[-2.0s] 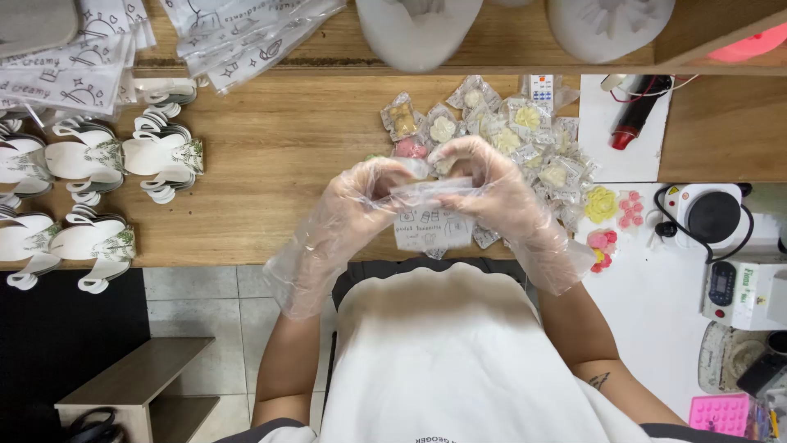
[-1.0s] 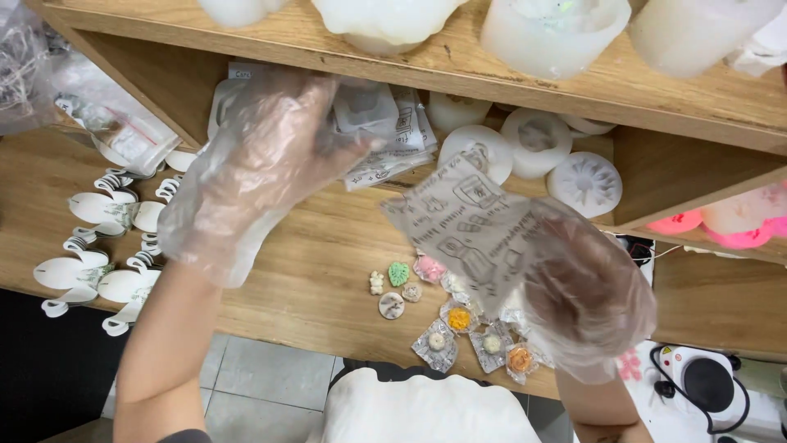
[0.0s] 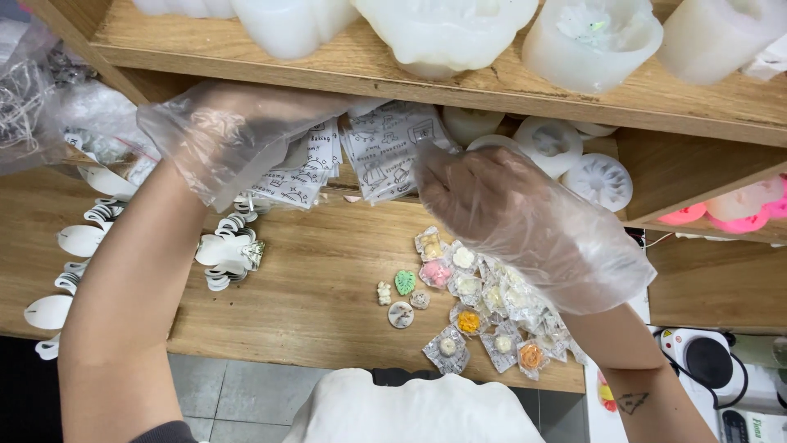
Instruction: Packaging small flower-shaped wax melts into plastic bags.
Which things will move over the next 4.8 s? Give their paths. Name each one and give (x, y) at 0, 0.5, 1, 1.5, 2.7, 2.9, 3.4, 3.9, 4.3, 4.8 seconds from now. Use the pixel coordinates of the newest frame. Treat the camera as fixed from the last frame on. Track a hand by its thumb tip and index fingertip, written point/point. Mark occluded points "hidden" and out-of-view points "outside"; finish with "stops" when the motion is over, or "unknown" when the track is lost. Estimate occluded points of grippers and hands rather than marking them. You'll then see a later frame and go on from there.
printed clear plastic bag: (393, 148) (401, 194) stops
printed clear plastic bag: (524, 259) (524, 259) (524, 259) (524, 259) (503, 266) (467, 269) (439, 275) (462, 311) (461, 293) (467, 285)
pale yellow flower wax melt: (525, 257) (525, 257) (525, 257) (525, 257) (501, 272) (466, 278) (449, 284) hidden hidden hidden
left hand: (294, 19)/(358, 25) (302, 90)/(363, 96) (383, 246)/(397, 236) (410, 320)/(403, 319) (458, 321)/(442, 280) (468, 313)/(466, 287) (417, 279)/(428, 267) (453, 301)/(461, 295) (438, 296)/(441, 282) (456, 305)/(457, 281)
right hand: (447, 173)/(432, 165) (444, 180)/(423, 162) (579, 273)/(586, 269) (504, 286)/(512, 272) (527, 267)/(526, 266) (489, 282)/(487, 278) (466, 300)/(462, 297) (474, 291)/(472, 281) (465, 293)/(467, 272) (462, 303)/(463, 289)

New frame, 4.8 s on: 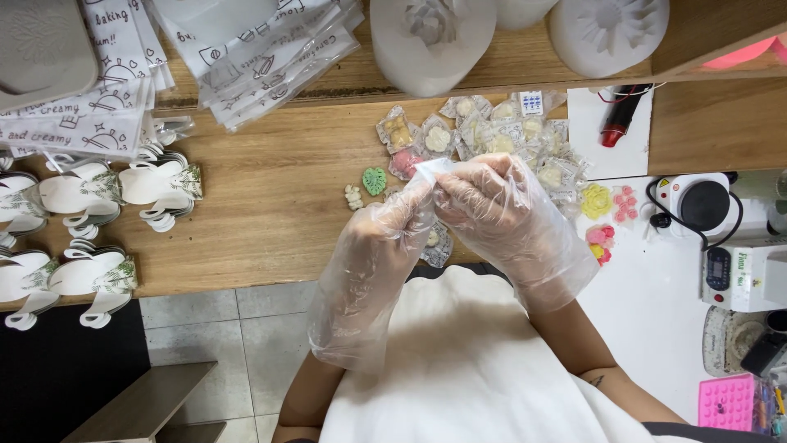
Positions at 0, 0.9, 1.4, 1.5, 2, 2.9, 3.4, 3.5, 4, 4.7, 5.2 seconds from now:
printed clear plastic bag: (430, 185) (429, 183) (415, 185) (422, 183) (436, 186) (420, 185) (421, 189) (418, 187) (408, 182) (401, 178) (429, 193)
pale yellow flower wax melt: hidden hidden hidden hidden hidden hidden hidden hidden (408, 194) (397, 189) (396, 166)
left hand: (428, 204)/(428, 174) (422, 215)/(434, 195) (403, 202)/(408, 177) (412, 203)/(413, 175) (428, 205)/(425, 177) (411, 207)/(414, 178) (394, 204)/(398, 165) (392, 200)/(394, 167) (390, 172)/(368, 139) (401, 190)/(406, 175) (372, 151)/(433, 137)
right hand: (439, 198)/(437, 183) (443, 207)/(440, 188) (503, 147)/(505, 134) (452, 183)/(458, 157) (442, 175)/(444, 166) (436, 175)/(442, 172) (444, 160)/(455, 142) (430, 171)/(445, 151) (441, 159)/(443, 159) (453, 169)/(458, 169) (432, 213)/(424, 200)

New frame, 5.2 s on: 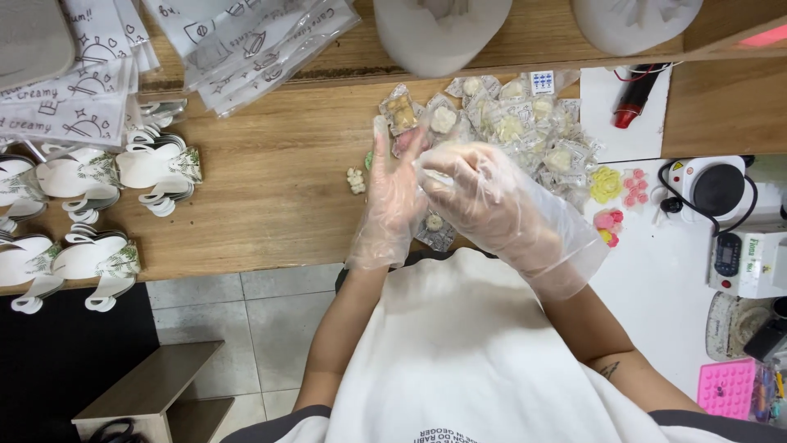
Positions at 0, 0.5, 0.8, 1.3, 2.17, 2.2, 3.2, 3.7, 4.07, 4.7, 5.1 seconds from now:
printed clear plastic bag: (428, 172) (407, 125) (402, 133) (407, 151) (396, 173) (395, 172) (303, 184) (308, 183) (321, 183) (350, 185) (350, 187)
pale yellow flower wax melt: (395, 144) (396, 125) (389, 132) (393, 146) (400, 182) (398, 182) (417, 162) (426, 182) (423, 266) (407, 199) (402, 195)
left hand: (372, 128)/(436, 112) (379, 126)/(391, 101) (379, 130)/(379, 96) (364, 120)/(397, 98) (373, 139)/(398, 123) (371, 140)/(396, 123) (255, 171)/(277, 145) (260, 168)/(284, 144) (282, 171)/(300, 149) (314, 166)/(337, 148) (315, 169)/(337, 151)
right hand: (433, 193)/(425, 179) (450, 160)/(475, 146) (445, 158)/(445, 139) (451, 151)/(443, 140) (412, 181)/(398, 173) (411, 183)/(398, 175) (414, 187)/(418, 138) (422, 209)/(424, 161) (432, 317)/(414, 225) (405, 229)/(398, 180) (409, 219)/(393, 175)

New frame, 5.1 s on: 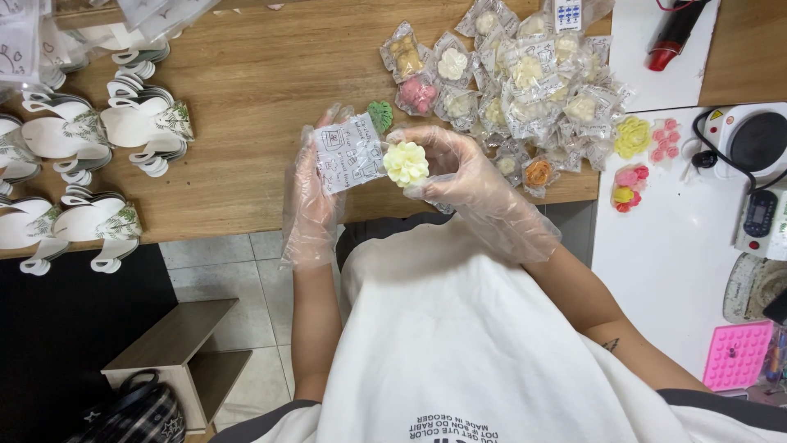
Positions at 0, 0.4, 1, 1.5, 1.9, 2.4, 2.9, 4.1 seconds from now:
printed clear plastic bag: (349, 153) (351, 154) (351, 153) (323, 152) (311, 156) (330, 153) (384, 134) (415, 139)
pale yellow flower wax melt: (406, 164) (407, 155) (413, 152) (425, 136) (418, 156) (399, 149) stops
left hand: (308, 134)/(332, 111) (308, 135)/(331, 113) (311, 137)/(329, 115) (281, 139)/(302, 115) (271, 148)/(285, 129) (287, 150)/(309, 134) (381, 142)/(360, 121) (385, 128)/(387, 114)
right hand: (413, 192)/(395, 140) (411, 181)/(405, 133) (409, 181)/(414, 129) (418, 160)/(430, 118) (419, 172)/(418, 138) (408, 181)/(403, 141) (406, 124)/(403, 116) (440, 117)/(438, 114)

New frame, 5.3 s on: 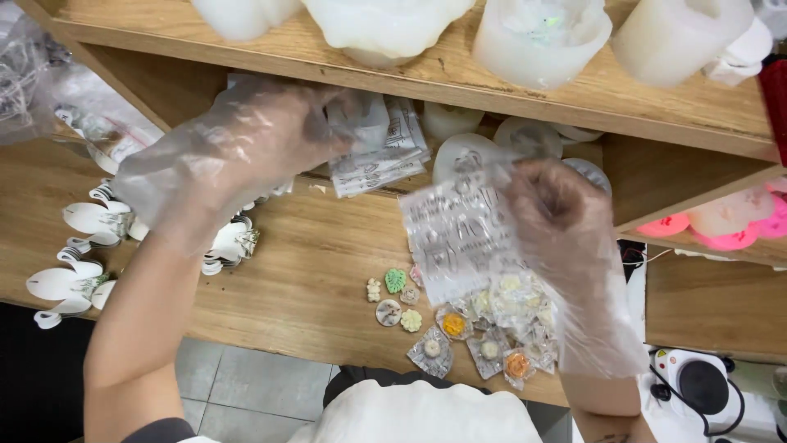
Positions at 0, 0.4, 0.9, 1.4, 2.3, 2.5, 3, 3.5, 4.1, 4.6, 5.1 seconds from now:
square translucent silicone mold: (359, 119) (376, 99) (367, 73) (370, 106) (332, 132) stops
printed clear plastic bag: (461, 234) (419, 156) (381, 112) (345, 165) stops
printed bag containing a cream flower wax melt: (508, 278) (508, 278) (508, 278) (508, 278) (508, 278) (508, 278) (503, 271) (490, 255) (453, 258) (454, 269) (447, 268)
left hand: (356, 139)/(341, 103) (363, 109)/(352, 89) (326, 60)/(342, 9) (347, 129)/(347, 114) (438, 314)/(447, 328) (428, 295)/(433, 311) (428, 306)/(431, 312) (431, 294)/(431, 274) (427, 287)/(433, 279) (432, 287)/(439, 278) (424, 294)/(429, 280)
right hand: (498, 179)/(497, 192) (428, 80)/(453, 70) (459, 41)/(448, 2) (443, 80)/(453, 48) (518, 287)/(526, 288) (516, 300)/(520, 302) (502, 292)/(502, 295) (480, 284)/(488, 291) (465, 282)/(480, 264) (461, 277)/(457, 279) (443, 290)/(445, 281)

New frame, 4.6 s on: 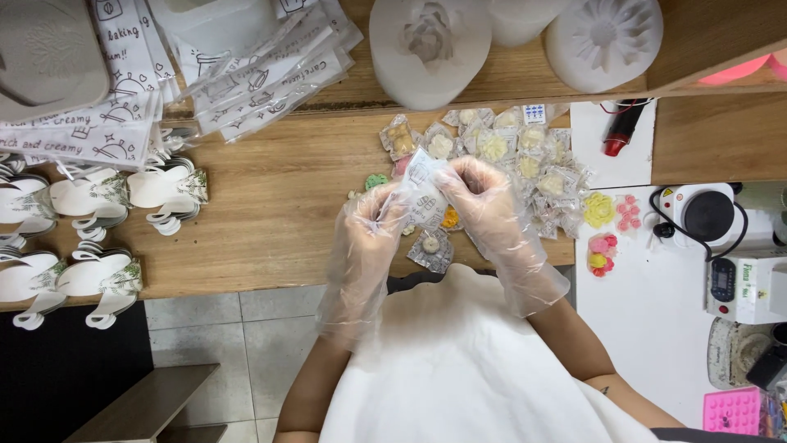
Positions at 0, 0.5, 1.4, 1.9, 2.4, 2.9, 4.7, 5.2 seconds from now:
printed bag containing a cream flower wax melt: (422, 191) (409, 203) (417, 202) (382, 195) (310, 278) (308, 280) (511, 246) (556, 216)
left hand: (408, 200)/(414, 185) (399, 211)/(402, 194) (408, 217)/(411, 200) (381, 207)/(382, 194) (328, 256)/(319, 240) (339, 367)/(335, 374) (364, 292)/(360, 301) unknown
right hand: (440, 177)/(436, 179) (422, 201)/(420, 191) (423, 210)/(435, 198) (399, 204)/(413, 137) (358, 229)/(345, 218) (342, 221)/(335, 219) (529, 217)/(513, 211) (569, 179)/(554, 175)

